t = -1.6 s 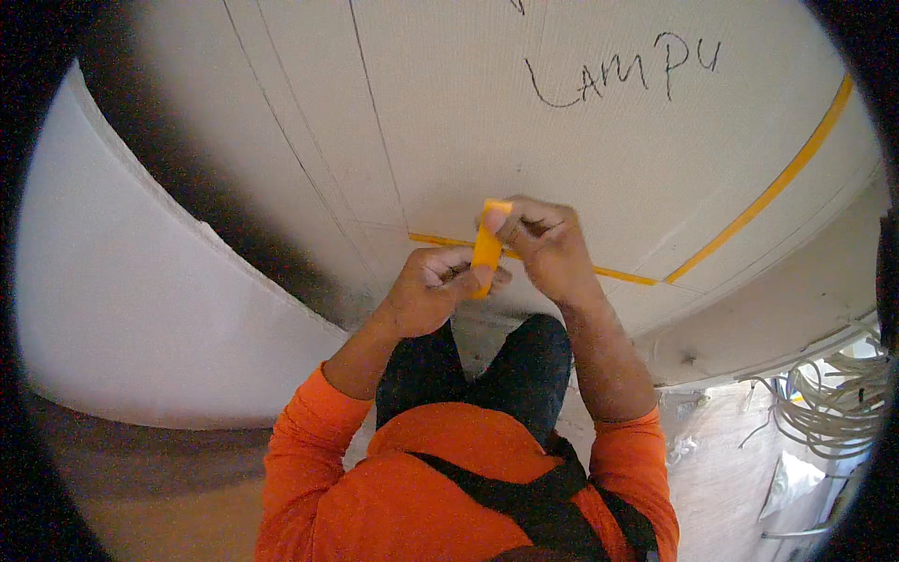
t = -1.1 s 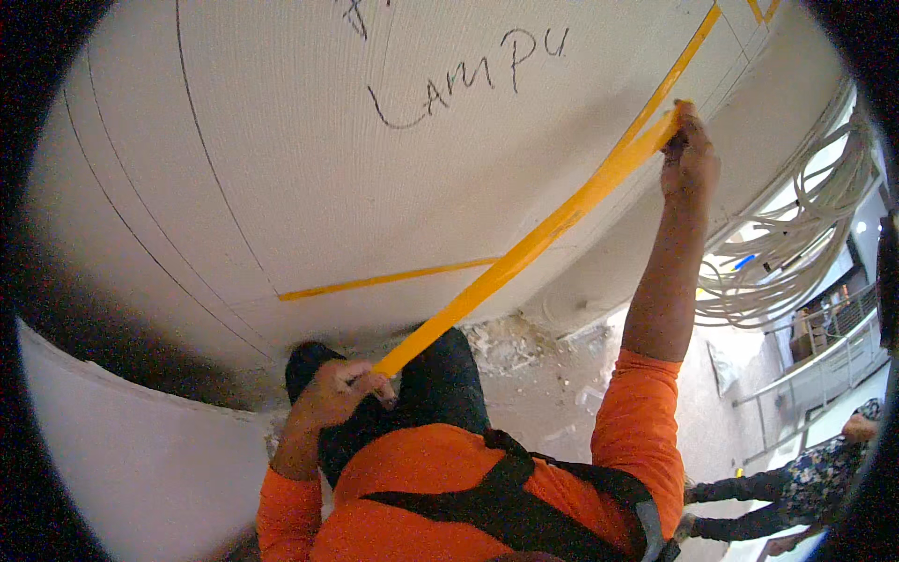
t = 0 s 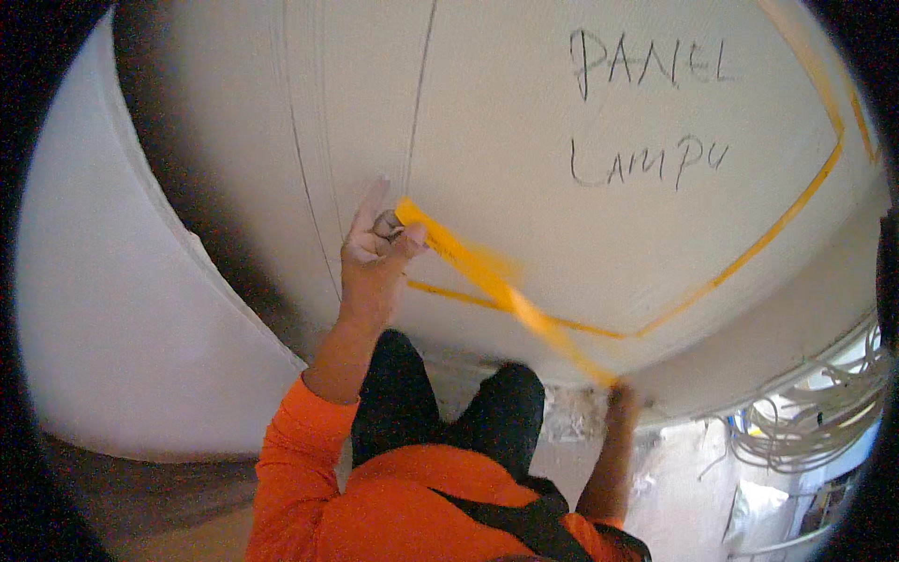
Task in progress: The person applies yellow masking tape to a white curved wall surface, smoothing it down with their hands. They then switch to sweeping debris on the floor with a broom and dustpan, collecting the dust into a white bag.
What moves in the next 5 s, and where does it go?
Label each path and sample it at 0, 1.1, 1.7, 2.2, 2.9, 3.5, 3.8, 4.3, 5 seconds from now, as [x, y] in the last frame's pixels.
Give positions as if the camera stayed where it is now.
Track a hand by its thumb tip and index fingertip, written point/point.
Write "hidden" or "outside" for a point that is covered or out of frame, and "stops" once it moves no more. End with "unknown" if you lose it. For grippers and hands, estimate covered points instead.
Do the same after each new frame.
yellow tape strip: [508, 295] [503, 314] [498, 325] [487, 330] [494, 334] [494, 335] [491, 336] stops
left hand: [422, 234]/[390, 187] [497, 325]/[493, 316] [494, 337]/[489, 325] [492, 340]/[486, 330] [488, 339]/[485, 334] [490, 341]/[488, 333] [488, 342]/[485, 334] stops
right hand: [614, 383]/[610, 381] [516, 322]/[509, 315] [511, 335]/[504, 332] [507, 339]/[500, 341] [504, 345]/[492, 345] [506, 351]/[497, 350] [505, 349]/[496, 351] [499, 348]/[492, 349] [498, 346]/[489, 348]

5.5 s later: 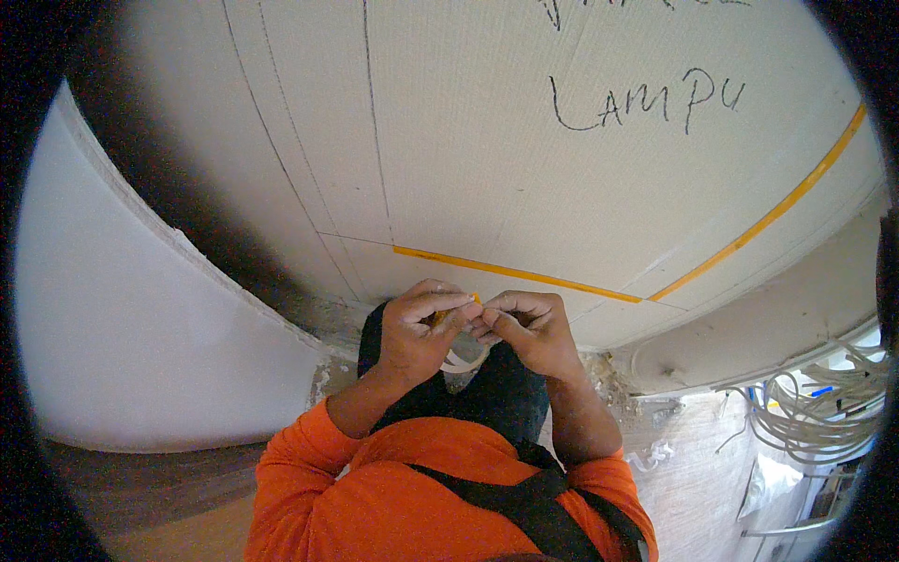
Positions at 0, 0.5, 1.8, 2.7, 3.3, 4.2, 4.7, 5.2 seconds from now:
yellow tape strip: [475, 301] [470, 299] [473, 308] [457, 321] [457, 291] [414, 226] [253, 271] [356, 193]
white tape backing strip: hidden hidden hidden [467, 352] [504, 316] [550, 422] [562, 428] hidden
left hand: [471, 311]/[467, 301] [467, 310]/[462, 300] [467, 318]/[464, 308] [446, 311]/[450, 311] [400, 258]/[425, 236] [249, 22]/[259, 18] [119, 27]/[132, 19] [339, 129]/[346, 105]
right hand: [490, 317]/[481, 318] [486, 311]/[476, 316] [485, 316]/[479, 325] [471, 312]/[469, 311] [545, 318]/[538, 325] [576, 444]/[577, 449] [592, 464]/[594, 464] [603, 284]/[612, 258]

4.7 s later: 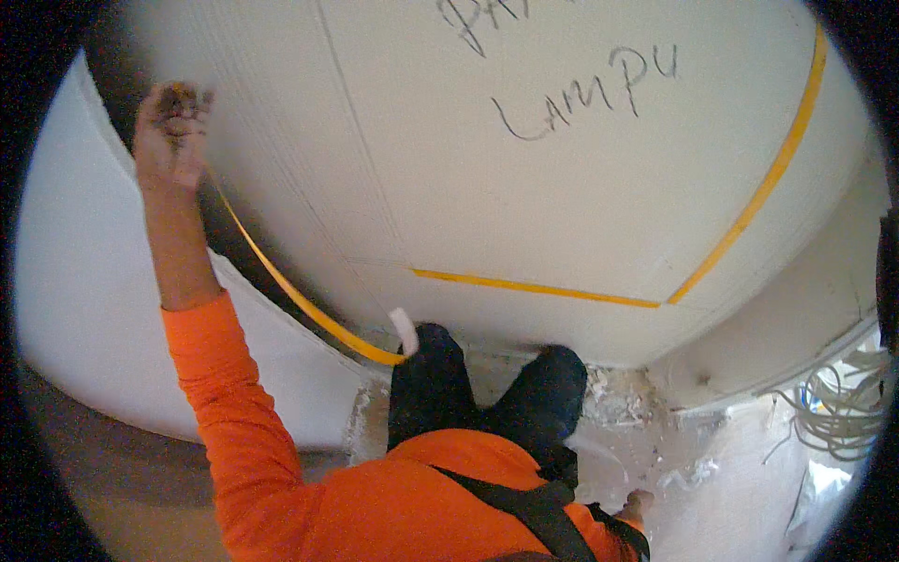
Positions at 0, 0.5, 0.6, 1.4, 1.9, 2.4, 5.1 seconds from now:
yellow tape strip: [288, 288] [344, 215] [351, 224] [310, 210] [350, 138] [396, 115] [430, 151]
left hand: [160, 93]/[170, 87] [329, 170]/[330, 153] [332, 177]/[324, 148] [309, 209]/[251, 153] [414, 300]/[413, 288] [453, 329]/[454, 319] [411, 289]/[387, 283]
right hand: [633, 488]/[636, 488] [578, 280]/[581, 253] [480, 212]/[469, 167] [300, 128]/[305, 120] outside outside unknown

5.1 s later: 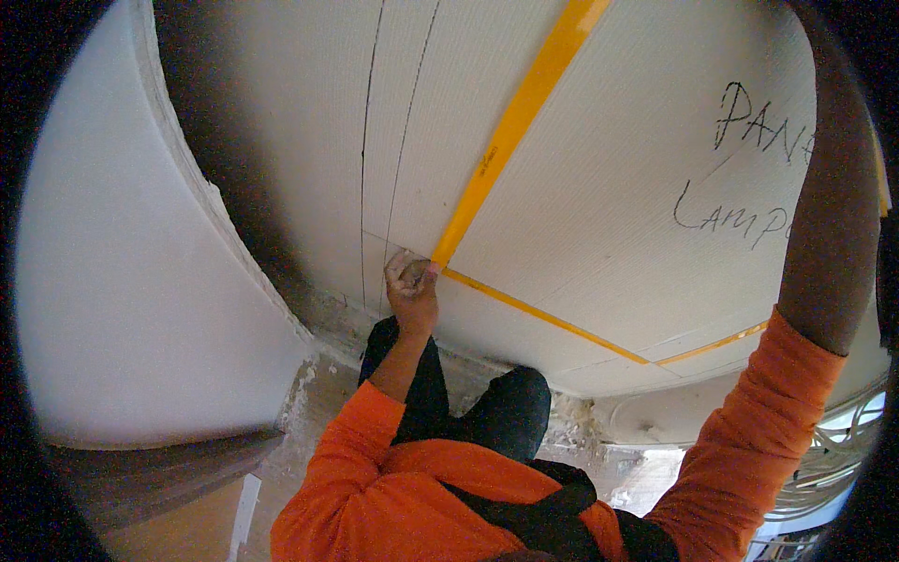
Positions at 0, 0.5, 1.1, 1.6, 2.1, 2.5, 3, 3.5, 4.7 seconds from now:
yellow tape strip: [508, 133] [509, 130] [516, 68] [561, 34] [559, 39] [558, 37] [558, 37] [548, 33] [551, 45]
left hand: [431, 269]/[402, 254] [433, 267]/[405, 254] [422, 270]/[395, 255] [438, 266]/[408, 251] [436, 267]/[410, 255] [438, 267]/[411, 253] [440, 269]/[411, 254] [433, 268]/[398, 255] [440, 264]/[367, 245]

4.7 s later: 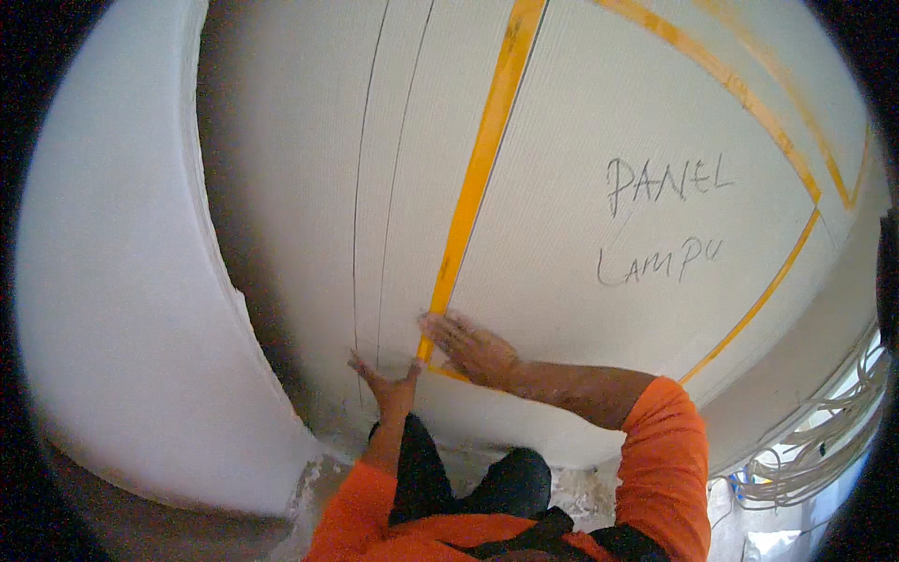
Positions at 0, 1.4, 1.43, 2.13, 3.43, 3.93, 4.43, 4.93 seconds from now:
yellow tape strip: [479, 169] [527, 254] stops
left hand: [419, 366]/[353, 355] [429, 349]/[408, 304] [432, 340]/[418, 293] [517, 46]/outside [516, 69]/outside [409, 383]/[394, 333] [431, 403]/[414, 354] [363, 478]/[369, 451]
right hand: [449, 354]/[427, 323] [425, 404]/[418, 363] [426, 399]/[419, 357] [448, 164]/[487, 85] [407, 424]/[408, 383] [484, 478]/[497, 454] [514, 540]/[537, 516] [540, 559]/[540, 551]

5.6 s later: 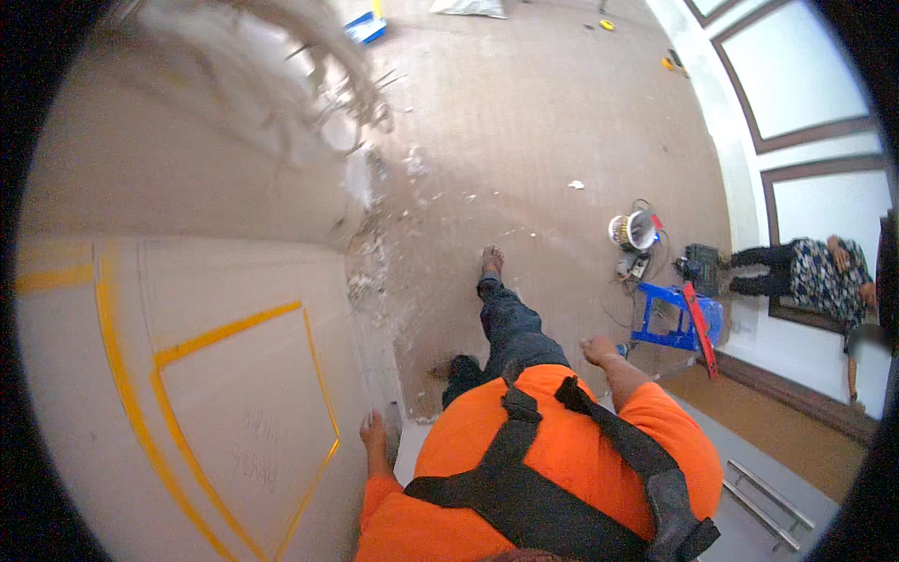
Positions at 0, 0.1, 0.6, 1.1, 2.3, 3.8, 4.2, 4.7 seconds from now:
left hand: [371, 413]/[373, 412] [379, 412]/[372, 407] [430, 258]/[413, 256] [496, 117]/[482, 115] [477, 31]/[468, 43] outside outside [300, 12]/[309, 19]
right hand: [578, 346]/[586, 347] [566, 335]/[571, 337] [604, 217]/[600, 215] [649, 186]/[648, 192] outside outside outside [218, 19]/[216, 26]

